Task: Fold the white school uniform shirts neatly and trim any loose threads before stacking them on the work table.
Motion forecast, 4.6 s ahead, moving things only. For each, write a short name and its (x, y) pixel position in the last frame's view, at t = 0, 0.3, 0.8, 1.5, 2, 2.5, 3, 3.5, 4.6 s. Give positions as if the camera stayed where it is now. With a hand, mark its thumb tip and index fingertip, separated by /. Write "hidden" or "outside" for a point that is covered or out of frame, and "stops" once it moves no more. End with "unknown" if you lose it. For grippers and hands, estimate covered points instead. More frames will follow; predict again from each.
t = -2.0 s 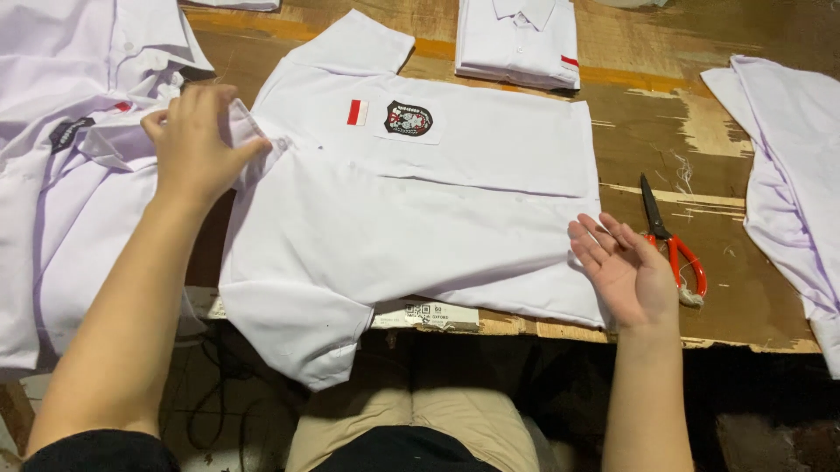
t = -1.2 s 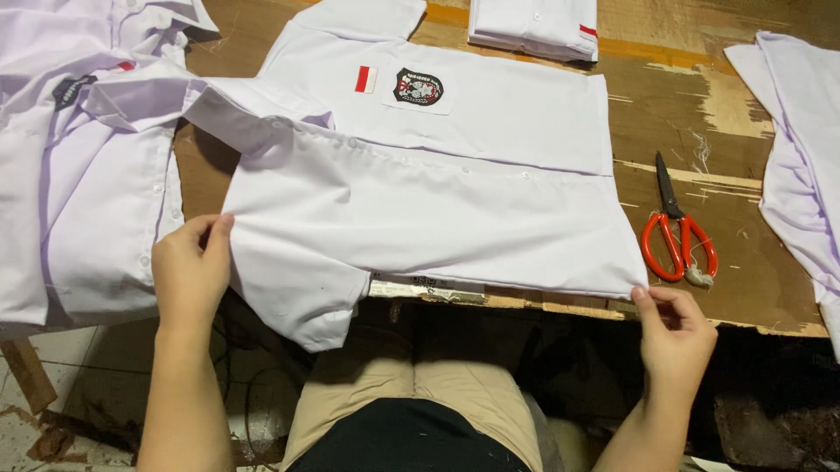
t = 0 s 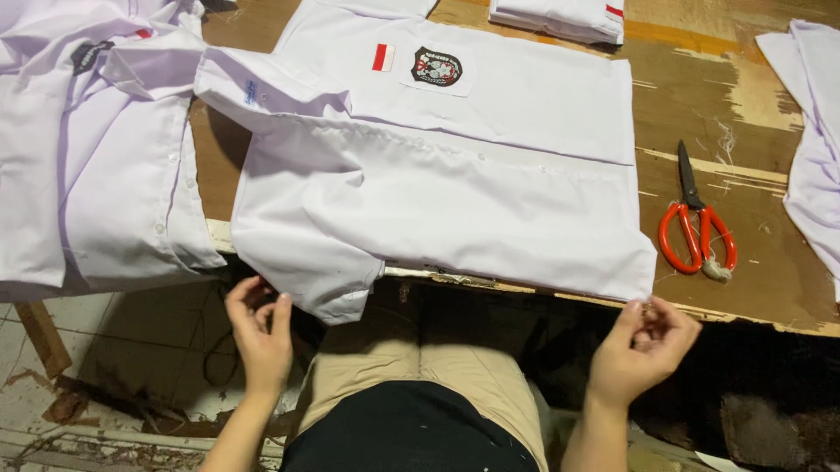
left hand: (279, 296)/(256, 279) (300, 296)/(303, 278) (303, 300)/(330, 322) (343, 326)/(332, 309) (253, 288)/(241, 274) (391, 256)/(405, 232) (304, 260)/(308, 247) (394, 334)/(408, 326) (395, 200)/(402, 195)
right hand: (633, 301)/(645, 299) (425, 331)/(428, 316) (360, 314)/(374, 307) (396, 315)/(400, 304) (392, 345)/(384, 329) (386, 324)/(387, 320) (412, 352)/(395, 350) (412, 381)/(415, 395) (679, 230)/(703, 250)

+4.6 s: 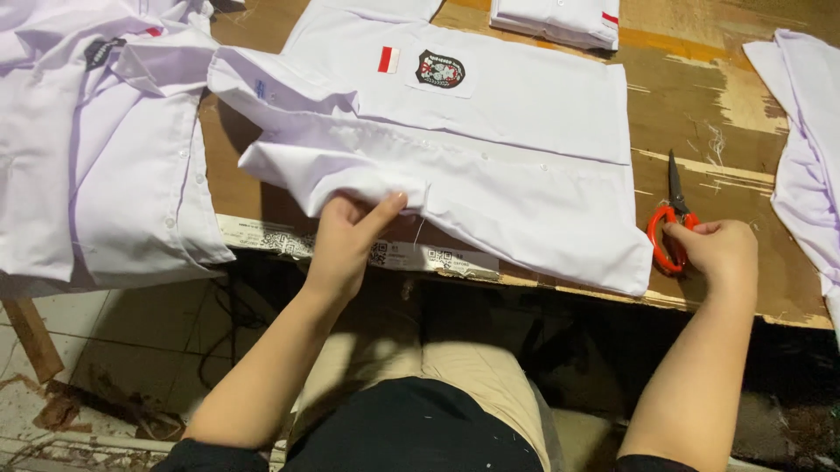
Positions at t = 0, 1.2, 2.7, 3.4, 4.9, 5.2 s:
red-handled scissors: (677, 210) (470, 323) (476, 299) (479, 307) (694, 262) (696, 249)
left hand: (401, 198)/(408, 194) (418, 216)/(427, 214) (405, 244)/(414, 233) (405, 247)/(415, 235) (354, 381)/(364, 380) (379, 303)/(375, 270)
right hand: (669, 231)/(692, 249) (487, 370)/(455, 351) (516, 331)/(474, 339) (513, 328)/(476, 350) (676, 282)/(699, 291) (677, 259)/(708, 272)

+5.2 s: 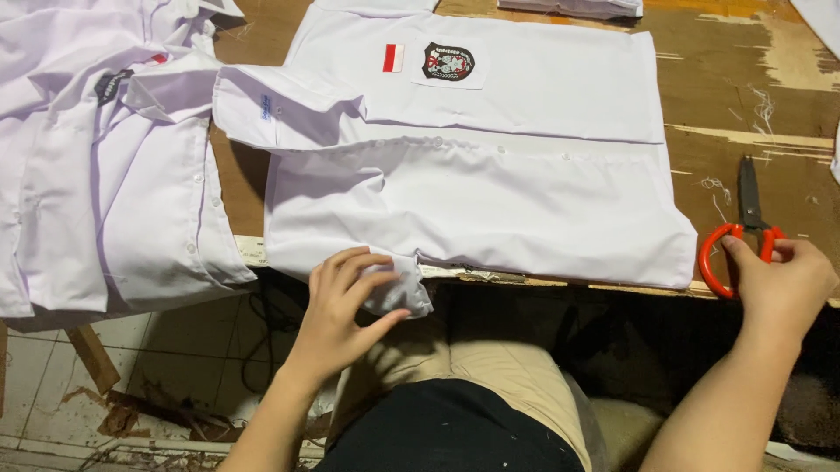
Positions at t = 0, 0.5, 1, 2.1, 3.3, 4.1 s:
left hand: (403, 310)/(396, 277) (344, 285)/(352, 279) (267, 289)/(242, 282) (135, 274)/(154, 317) (231, 229)/(204, 204) (257, 155)/(254, 136)
right hand: (729, 237)/(767, 249) (744, 241)/(755, 238) (746, 263)/(745, 262) (679, 280)/(693, 259) (691, 225)/(700, 213) (648, 168)/(654, 175)

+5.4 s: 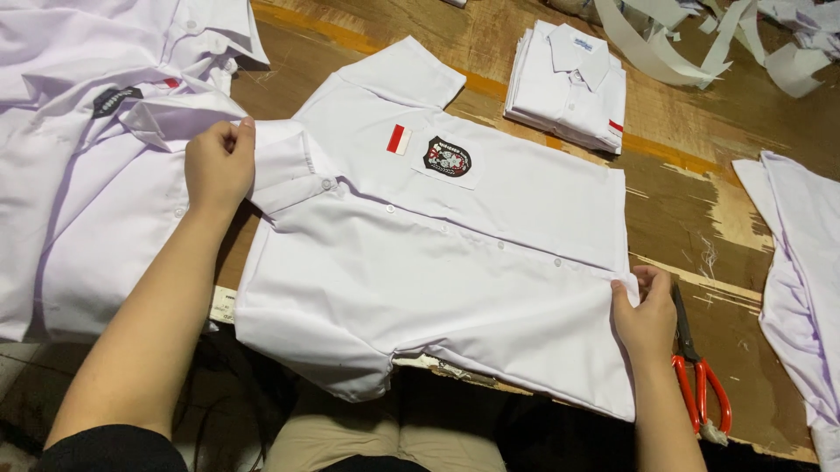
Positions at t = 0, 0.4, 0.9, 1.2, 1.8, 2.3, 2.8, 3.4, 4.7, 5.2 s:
left hand: (244, 123)/(246, 148) (261, 138)/(250, 128) (249, 136)/(260, 132) (253, 139)/(262, 136) (259, 142)/(266, 139) (256, 146)/(264, 142) (253, 146)/(262, 141) (261, 126)/(261, 113) (348, 162)/(343, 168) (344, 163)/(340, 170)
right hand: (618, 283)/(638, 271) (635, 282)/(633, 275) (607, 273)/(614, 260) (406, 233)/(402, 222) (326, 165)/(331, 168) (338, 189)/(333, 173) (351, 177)/(348, 172) (352, 164)/(351, 163) (680, 366)/(711, 366) (692, 379)/(700, 400)

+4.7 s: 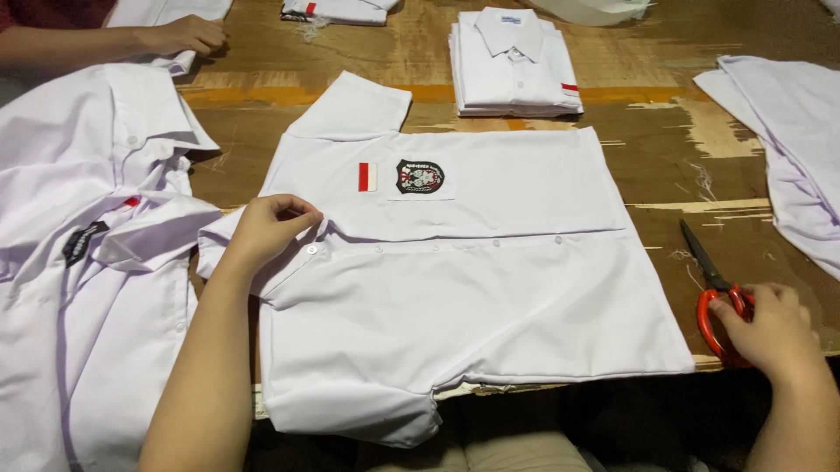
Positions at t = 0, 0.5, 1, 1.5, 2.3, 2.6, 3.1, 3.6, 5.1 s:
white school uniform shirt: (440, 252) (440, 254) (421, 248) (423, 249) (423, 252) (423, 252) (421, 251) (408, 252) (421, 253)
red-handled scissors: (717, 283) (722, 275) (493, 206) (396, 247) (383, 250) (382, 250) (383, 248) (371, 252) (358, 276)
left hand: (318, 217)/(316, 223) (315, 219)/(313, 227) (319, 224)/(318, 218) (320, 221)/(320, 219) (318, 223)/(320, 223) (317, 223)/(320, 223) (316, 222)/(318, 222) (263, 236)/(268, 241) (278, 247)/(282, 254)
right hand: (711, 298)/(742, 287) (728, 304)/(743, 322) (511, 244)/(523, 233) (410, 291)/(440, 263) (403, 284)/(432, 262) (405, 281)/(432, 262) (411, 275)/(434, 258) (391, 284)/(424, 266) (382, 304)/(401, 275)

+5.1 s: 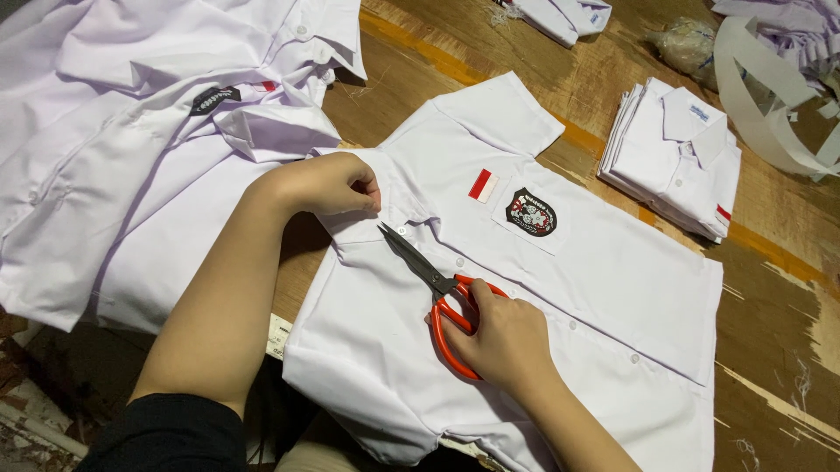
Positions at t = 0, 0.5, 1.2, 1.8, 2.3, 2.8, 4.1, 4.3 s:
white school uniform shirt: (499, 291) (501, 292) (512, 292) (515, 295) (520, 293) (517, 292) (525, 291) (525, 291)
red-handled scissors: (442, 286) (458, 273) (755, 395) (773, 416) (801, 447) stops
left hand: (374, 207)/(371, 214) (327, 99)/(346, 87) (356, 186)/(365, 160) (366, 123)/(365, 136) (379, 194)/(409, 148) (332, 189)/(371, 199) (368, 157)/(359, 166) (372, 144)/(369, 150)
right hand: (436, 317)/(466, 300) (457, 303)/(489, 300) (736, 412)/(751, 448) (718, 372)/(736, 365) (439, 210)/(457, 169) (489, 235)/(477, 234) (384, 251)/(366, 226) (370, 259)/(349, 236)

